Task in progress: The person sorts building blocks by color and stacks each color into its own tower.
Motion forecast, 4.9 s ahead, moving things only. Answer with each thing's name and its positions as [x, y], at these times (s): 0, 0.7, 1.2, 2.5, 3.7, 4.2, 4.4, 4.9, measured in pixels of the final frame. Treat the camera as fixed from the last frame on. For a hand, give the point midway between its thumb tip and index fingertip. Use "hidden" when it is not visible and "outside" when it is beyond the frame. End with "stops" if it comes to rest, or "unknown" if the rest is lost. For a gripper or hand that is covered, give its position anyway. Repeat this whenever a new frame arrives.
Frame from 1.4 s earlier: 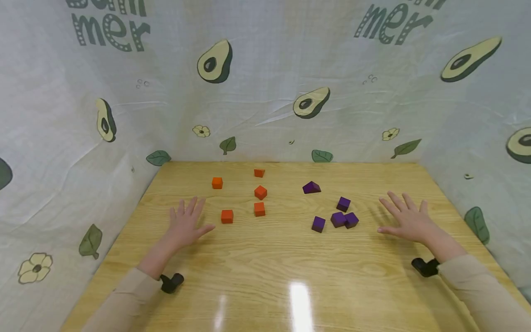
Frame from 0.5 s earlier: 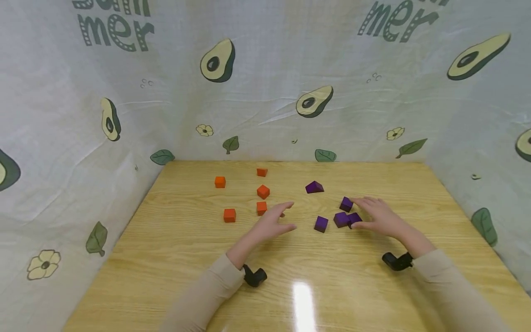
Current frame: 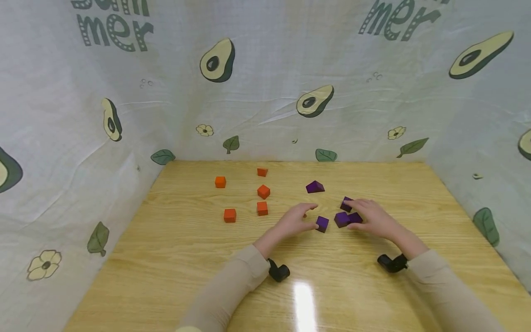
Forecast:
purple cube block: [341, 219] [341, 219] [341, 219] hidden [340, 219] [336, 220] [333, 220] [328, 221]
right hand: [350, 216] [335, 225] [328, 227] [322, 223] [346, 220] [340, 222] [337, 223] [331, 223]

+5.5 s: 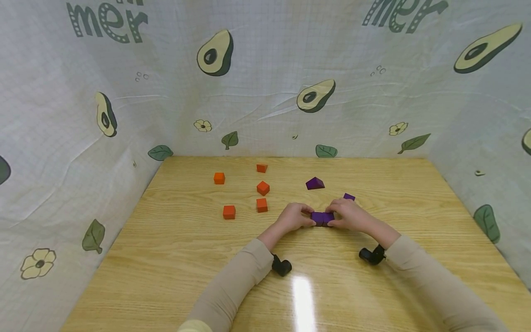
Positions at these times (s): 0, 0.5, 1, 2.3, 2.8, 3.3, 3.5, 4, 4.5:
right hand: [330, 221] [330, 222] [330, 222] [330, 221] [330, 218] [358, 205] [362, 210] [359, 218] [358, 218]

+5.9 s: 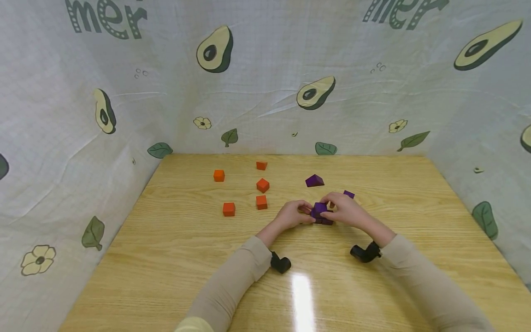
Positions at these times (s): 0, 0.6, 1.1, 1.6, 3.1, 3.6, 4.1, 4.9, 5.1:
right hand: [324, 212] [323, 212] [323, 212] [323, 212] [324, 212] [323, 212] [323, 212] [332, 206] [343, 200]

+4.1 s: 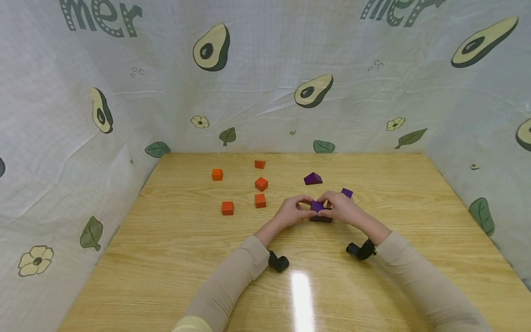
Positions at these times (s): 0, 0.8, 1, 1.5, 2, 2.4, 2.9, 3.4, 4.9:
purple cube block: [347, 194] [347, 194] [347, 194] [346, 196] [346, 195] [346, 196] [343, 200] [342, 199] [343, 204]
right hand: [322, 210] [330, 204] [341, 198] [353, 193] [351, 196] [352, 196] [347, 199] [344, 199] [349, 204]

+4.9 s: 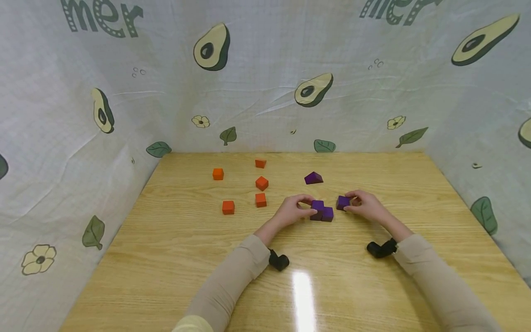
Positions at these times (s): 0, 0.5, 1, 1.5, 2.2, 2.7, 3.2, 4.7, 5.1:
purple cube block: [344, 203] [343, 202] [335, 205] [330, 207] stops
right hand: [349, 203] [350, 203] [341, 207] [336, 209] [335, 210] [338, 211] [335, 213] [335, 182] [320, 175]

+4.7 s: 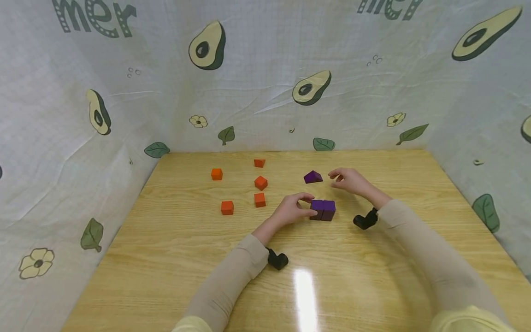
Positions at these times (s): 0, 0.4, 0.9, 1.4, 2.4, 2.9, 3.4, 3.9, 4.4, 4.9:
purple triangular block: [313, 177] [312, 177] [312, 178] [312, 177] [324, 194] [323, 201] stops
right hand: [334, 181] [319, 174] [317, 176] [318, 175] [330, 194] [330, 201] [330, 203] [330, 204] [330, 203] [337, 204]

